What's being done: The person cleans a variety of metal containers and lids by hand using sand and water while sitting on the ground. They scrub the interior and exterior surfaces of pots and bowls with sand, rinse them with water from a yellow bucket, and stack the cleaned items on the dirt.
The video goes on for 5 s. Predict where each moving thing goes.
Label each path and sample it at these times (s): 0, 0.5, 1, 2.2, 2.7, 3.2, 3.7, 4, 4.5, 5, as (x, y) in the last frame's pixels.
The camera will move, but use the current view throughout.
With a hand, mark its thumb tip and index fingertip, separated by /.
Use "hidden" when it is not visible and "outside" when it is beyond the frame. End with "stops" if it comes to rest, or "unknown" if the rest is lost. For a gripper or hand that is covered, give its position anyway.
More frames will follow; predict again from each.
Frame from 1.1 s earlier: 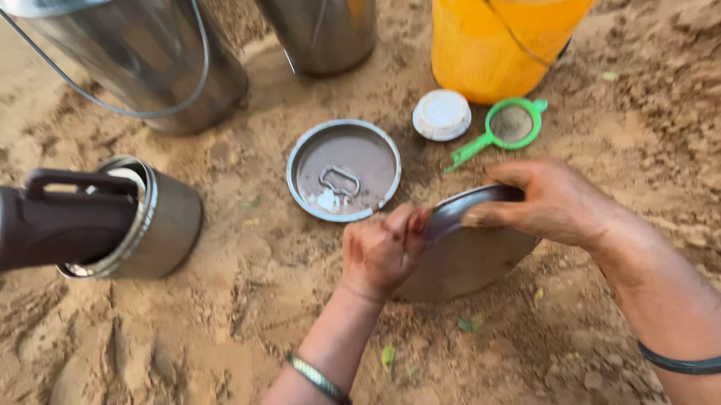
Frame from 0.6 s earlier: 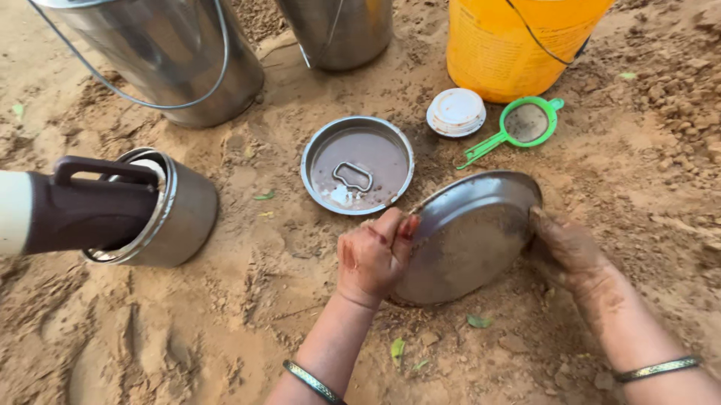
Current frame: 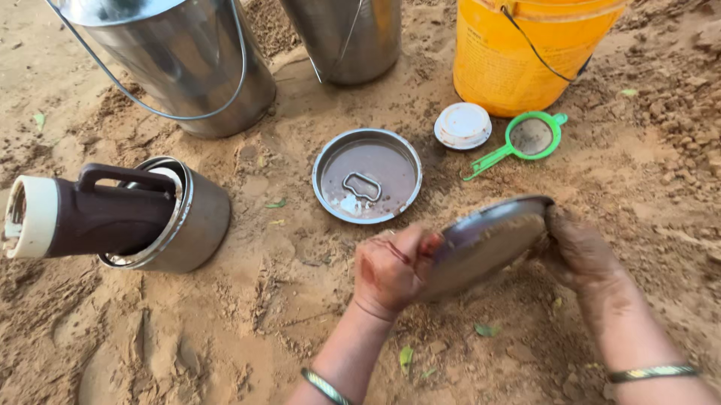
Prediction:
round steel plate: (479, 247) (468, 245) (436, 201) (467, 246) (471, 249) (480, 249) (485, 250) (477, 249) stops
left hand: (428, 242)/(427, 239) (431, 231)/(437, 224) (361, 206)/(377, 216) (427, 213)/(431, 212) (429, 205)/(425, 215) (444, 205)/(426, 220) (457, 198)/(435, 212) (495, 215)/(457, 186) (485, 227)/(455, 195) (483, 224)/(465, 195)
right hand: (548, 206)/(527, 201) (488, 198)/(489, 199) (507, 242)/(481, 247) (502, 215)/(525, 217) (475, 202)/(494, 204) (519, 210)/(520, 206) (521, 213)/(512, 197) (507, 198)/(493, 174) (497, 201)/(483, 178) (500, 199)/(487, 180)

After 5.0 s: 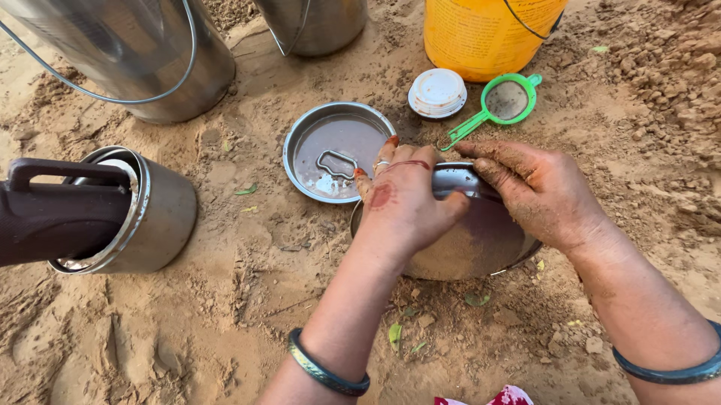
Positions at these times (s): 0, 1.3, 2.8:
round steel plate: (451, 224) (400, 145) (425, 234)
left hand: (461, 195)/(441, 166) (312, 154)/(334, 160) (378, 199)/(379, 181)
right hand: (478, 168)/(463, 149) (488, 193)/(467, 206) (564, 216)/(597, 192)

